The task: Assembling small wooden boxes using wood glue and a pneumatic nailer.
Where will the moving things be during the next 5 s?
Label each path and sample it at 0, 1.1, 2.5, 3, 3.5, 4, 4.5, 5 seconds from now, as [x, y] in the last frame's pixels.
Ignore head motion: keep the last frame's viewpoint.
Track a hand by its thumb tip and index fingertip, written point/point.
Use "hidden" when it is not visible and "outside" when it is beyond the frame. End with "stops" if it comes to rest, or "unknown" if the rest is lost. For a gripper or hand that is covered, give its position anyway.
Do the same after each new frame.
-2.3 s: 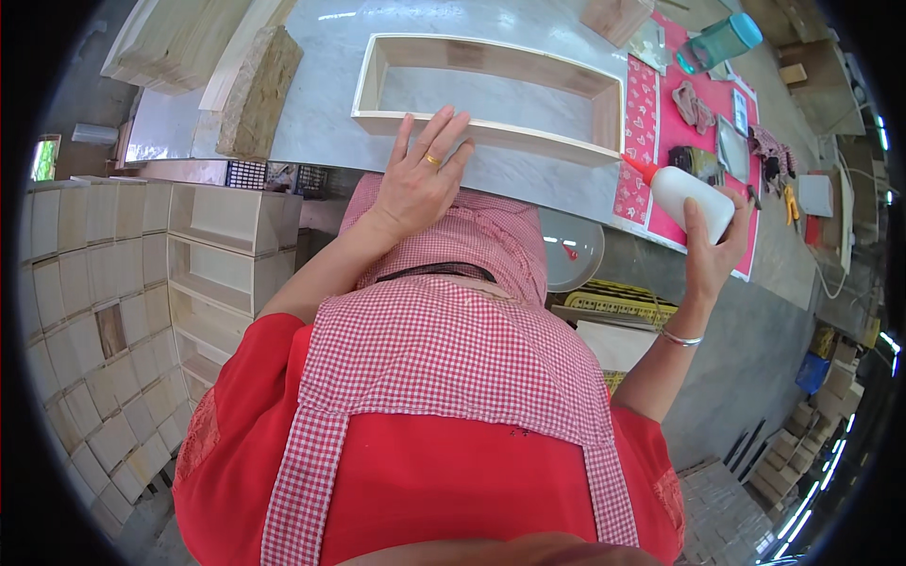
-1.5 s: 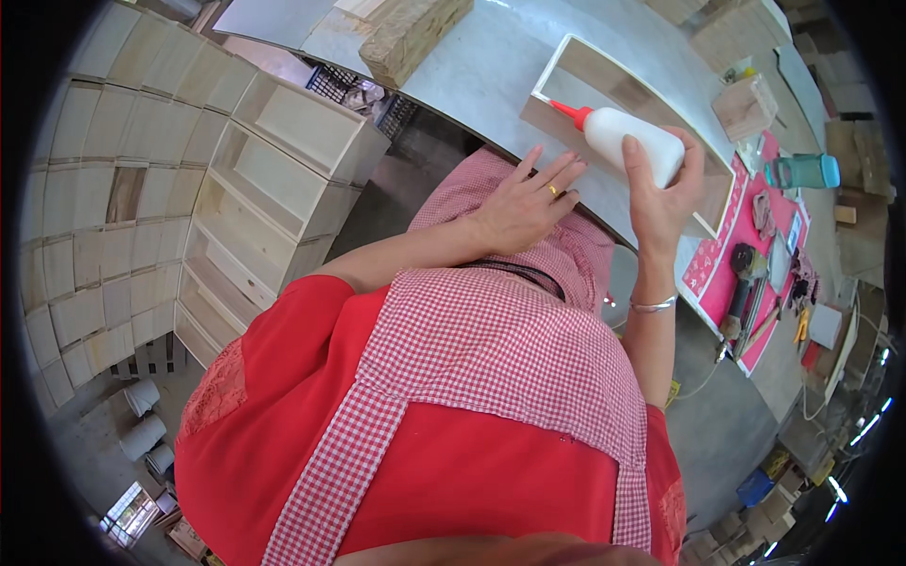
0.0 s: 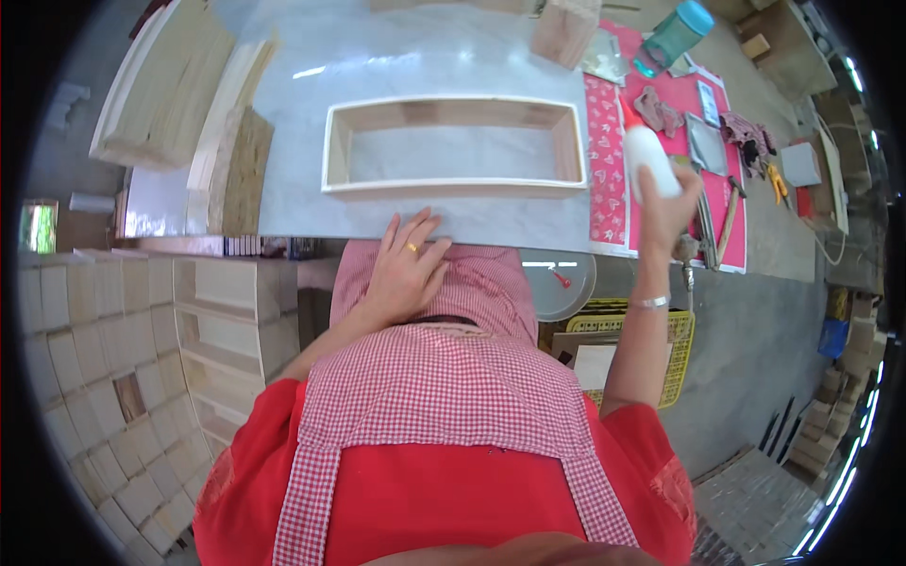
rectangular wooden box frame: [454, 146] [454, 146] [454, 146] [454, 146] [457, 192] [457, 193] [462, 187] [476, 183]
white glue bottle with red nozzle: [648, 160] [619, 109] stops
thin plywood base panel: [606, 365] [619, 363] [418, 139] [447, 141] [460, 143] [461, 143] [450, 142] [441, 144]
pneumatic nail gun: [694, 212] [694, 212] [694, 212] [694, 212] [694, 212] [694, 212] [676, 183] [684, 212]
left hand: [441, 267]/[446, 243] [415, 264]/[427, 243] [341, 191]/[328, 177] [339, 193]/[327, 179] [333, 194]/[321, 179] [333, 197]/[317, 182] [510, 153]/[511, 95] [531, 179]/[530, 124]
right hand: [645, 164]/[671, 166] [593, 341]/[601, 378] [562, 169]/[512, 83] [553, 179]/[508, 99] [598, 193]/[604, 184] [592, 196]/[597, 192] [668, 213]/[690, 191] [668, 229]/[676, 238]

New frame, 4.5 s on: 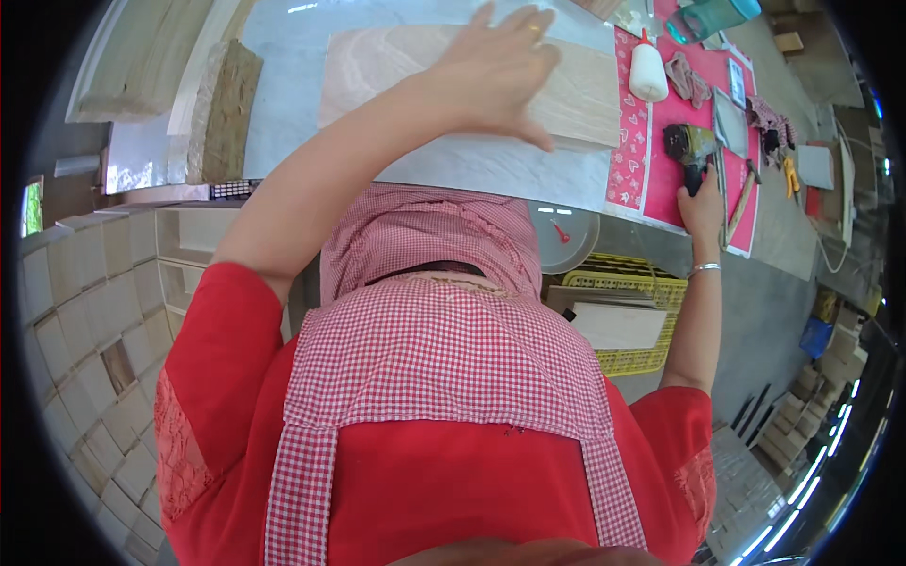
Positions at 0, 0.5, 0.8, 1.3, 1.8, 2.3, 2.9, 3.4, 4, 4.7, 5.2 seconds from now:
rectangular wooden box frame: [474, 130] [489, 126] [495, 130] [479, 130] [454, 132] [430, 133] [378, 139] [382, 137] [400, 89] [457, 105] [459, 120]
thin plywood base panel: [470, 81] [469, 79] [468, 80] [469, 88] [442, 87] [405, 91] [372, 91] [382, 83] [411, 57] [503, 83] [508, 95]
pneumatic nail gun: [694, 156] [708, 193] [702, 185] [697, 173] [628, 152] [617, 147] [459, 116] [462, 105] [623, 149] [611, 209] [617, 220]
left hand: [533, 100]/[543, 38] [553, 130]/[557, 72] [550, 122]/[554, 62] [507, 131]/[506, 53] [398, 142]/[397, 90] [376, 128]/[365, 66] [368, 132]/[362, 71] [372, 130]/[372, 67] [425, 197]/[412, 151] outside outside
right hand: [682, 183]/[706, 167] [690, 206]/[695, 216] [676, 211]/[685, 215] [672, 205]/[684, 200] [604, 190]/[620, 183] [592, 190]/[613, 178] [440, 173]/[474, 150] [446, 171]/[473, 137] [601, 200]/[631, 162] [589, 253]/[613, 221] [580, 263]/[606, 232]

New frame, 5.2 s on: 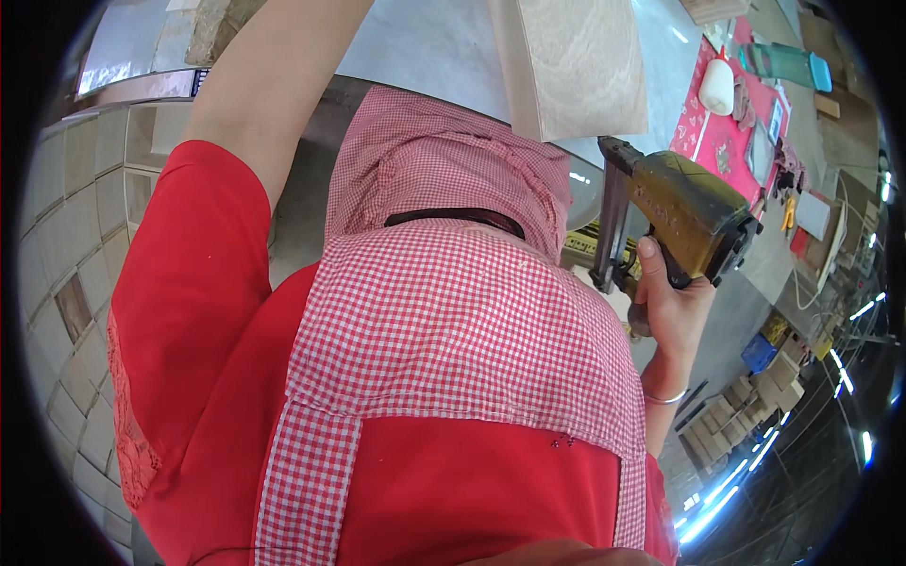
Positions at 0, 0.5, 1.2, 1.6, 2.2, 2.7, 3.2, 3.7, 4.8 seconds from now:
rectangular wooden box frame: [515, 57] [518, 65] [515, 55] [527, 93] [540, 99] [541, 98] [537, 96] [526, 96] [461, 42]
thin plywood base panel: [580, 50] [584, 54] [580, 48] [536, 39] [536, 39] [532, 46] [547, 43] [541, 39] [535, 22]
pneumatic nail gun: [679, 215] [697, 206] [687, 195] [754, 188] [742, 197] [740, 196] [695, 164] [701, 166] [622, 139]
left hand: outside outside outside [431, 50]/[393, 30] [598, 105]/[611, 43] [581, 80]/[608, 10] [515, 69]/[527, 10] [503, 90]/outside [492, 88]/outside
right hand: [638, 244]/[661, 220] [664, 235]/[678, 219] [665, 231]/[686, 204] [727, 202]/[729, 214] [720, 214]/[721, 223] [711, 215]/[718, 219] [655, 196]/[669, 181] [664, 195]/[674, 191] [565, 195]/[595, 168]

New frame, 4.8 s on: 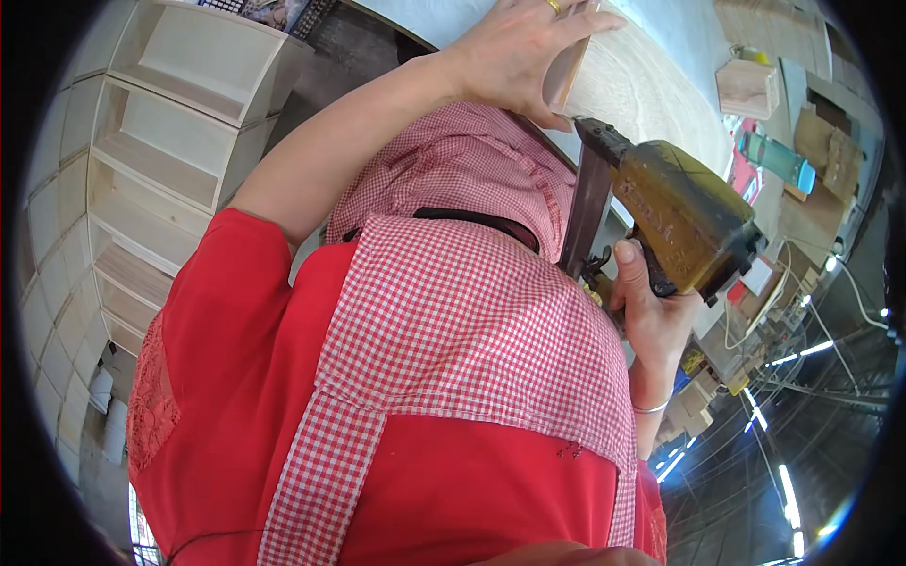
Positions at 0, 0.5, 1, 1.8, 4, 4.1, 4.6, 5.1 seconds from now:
rectangular wooden box frame: [566, 74] [595, 105] [576, 82] [522, 29] [200, 50] [168, 36] stops
thin plywood base panel: [640, 92] [630, 58] [584, 43] [503, 26] [165, 54] [144, 51] stops
pneumatic nail gun: [672, 215] [706, 151] [709, 144] [704, 221] [700, 239] stops
short wooden end piece: hidden hidden hidden hidden hidden hidden [740, 89] [676, 149]
left hand: [570, 124]/[623, 6] [555, 130]/[578, 2] unknown
right hand: [622, 244]/[638, 225] [662, 186]/[673, 180] [666, 181]/[679, 169] [682, 241]/[709, 233] [695, 171]/[722, 183] [705, 128]/[733, 152] [713, 80]/[739, 118] [667, 143]/[689, 160]

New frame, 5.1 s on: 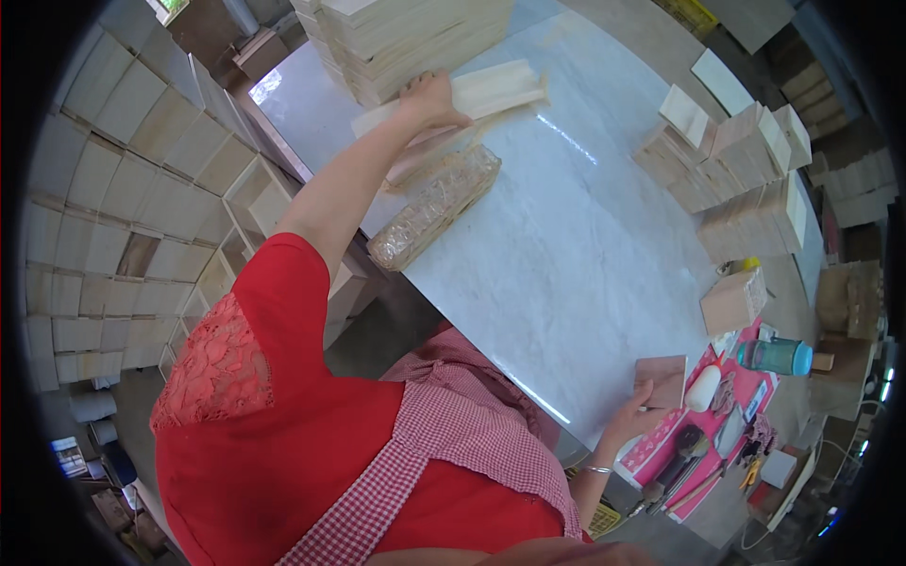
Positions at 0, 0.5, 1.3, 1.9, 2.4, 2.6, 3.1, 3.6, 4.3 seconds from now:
long wooden side plank: [450, 99] [510, 229] [510, 274] [495, 257] [526, 308] [531, 312] [536, 307] stops
short wooden end piece: [660, 382] [638, 390] [623, 385] [614, 385] [581, 349] [572, 354] [578, 360] [576, 361] [598, 360]
left hand: [469, 123]/[441, 79] [500, 244]/[525, 211] [517, 267]/[527, 254] [539, 341]/[587, 302] [558, 380]/[615, 335] [563, 379]/[617, 337] [564, 375]/[617, 335] stops
right hand: [649, 379]/[674, 389] [623, 393]/[623, 394] [603, 390]/[613, 380] [594, 386]/[603, 376] [554, 359]/[607, 335] [548, 355]/[605, 332] [547, 353]/[604, 330] [547, 353]/[604, 331] [565, 380]/[624, 341]

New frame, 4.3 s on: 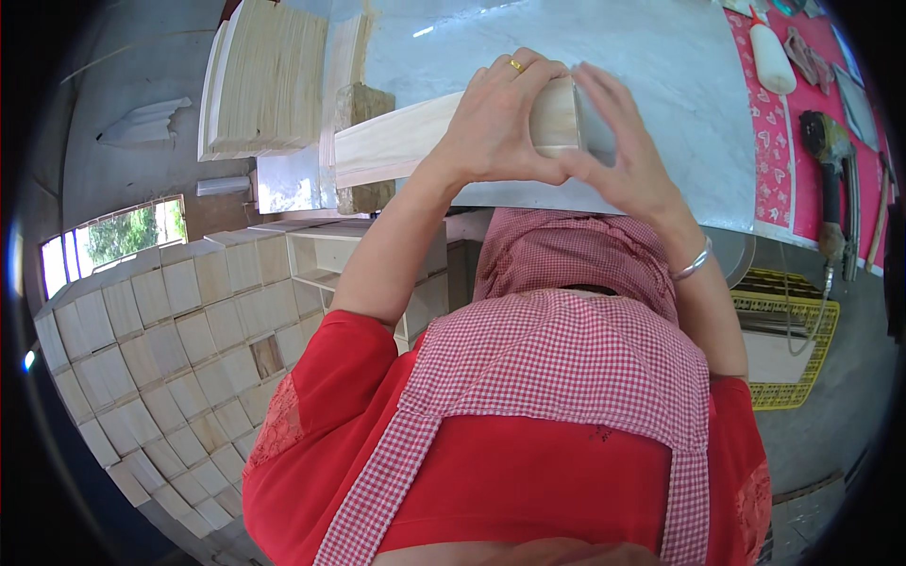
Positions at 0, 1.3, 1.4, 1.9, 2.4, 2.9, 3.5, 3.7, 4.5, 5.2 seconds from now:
pneumatic nail gun: [830, 163] [830, 163] [830, 163] [824, 152] [840, 142] [763, 136] [728, 103] [716, 101] [681, 20] [840, 151]
long wooden side plank: [456, 133] [456, 134] [455, 134] [451, 136] [454, 122] [463, 119] [472, 120] [466, 121] [467, 130] [437, 85]
short wooden end piece: [578, 116] [576, 120] [576, 119] [572, 121] [602, 137] [597, 136] [596, 137] [591, 136] [609, 135] outside
left hand: [560, 160]/[560, 76] [563, 160]/[557, 76] [565, 160]/[559, 76] [564, 155]/[558, 73] [587, 145]/[576, 65] [591, 158]/[572, 66] [591, 153]/[567, 82] [587, 153]/[561, 82] [598, 157]/[565, 79] [446, 55]/[429, 54]
right hand: [557, 164]/[582, 73] [557, 238]/[587, 143] [558, 234]/[587, 141] [809, 179]/[811, 187] [834, 170]/[849, 157] [764, 183]/[769, 137] [723, 170]/[727, 108] [714, 170]/[719, 106] [682, 77]/[682, 33] [839, 187]/[853, 152]

